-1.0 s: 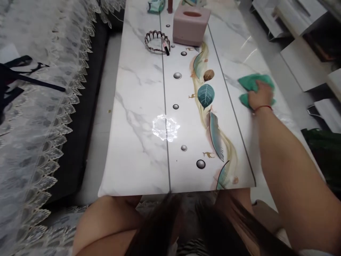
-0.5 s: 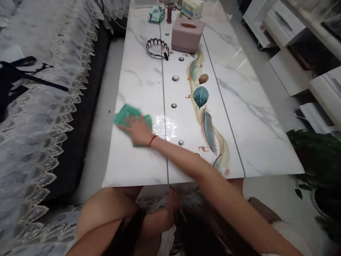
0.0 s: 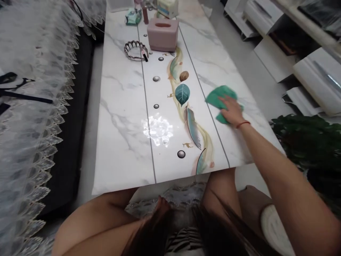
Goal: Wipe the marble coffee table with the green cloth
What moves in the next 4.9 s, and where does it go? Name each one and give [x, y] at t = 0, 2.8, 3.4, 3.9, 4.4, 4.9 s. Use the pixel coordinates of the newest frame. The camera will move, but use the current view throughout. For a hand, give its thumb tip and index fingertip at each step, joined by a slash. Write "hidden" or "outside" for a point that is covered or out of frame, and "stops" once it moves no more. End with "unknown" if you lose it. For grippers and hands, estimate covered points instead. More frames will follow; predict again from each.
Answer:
green cloth: [223, 102] [216, 146] [109, 169] [262, 123] [120, 132] [208, 119]
right hand: [217, 107]/[213, 100] [205, 161]/[201, 145] [119, 182]/[101, 182] [253, 118]/[250, 115] [124, 144]/[111, 138] [207, 129]/[199, 120]

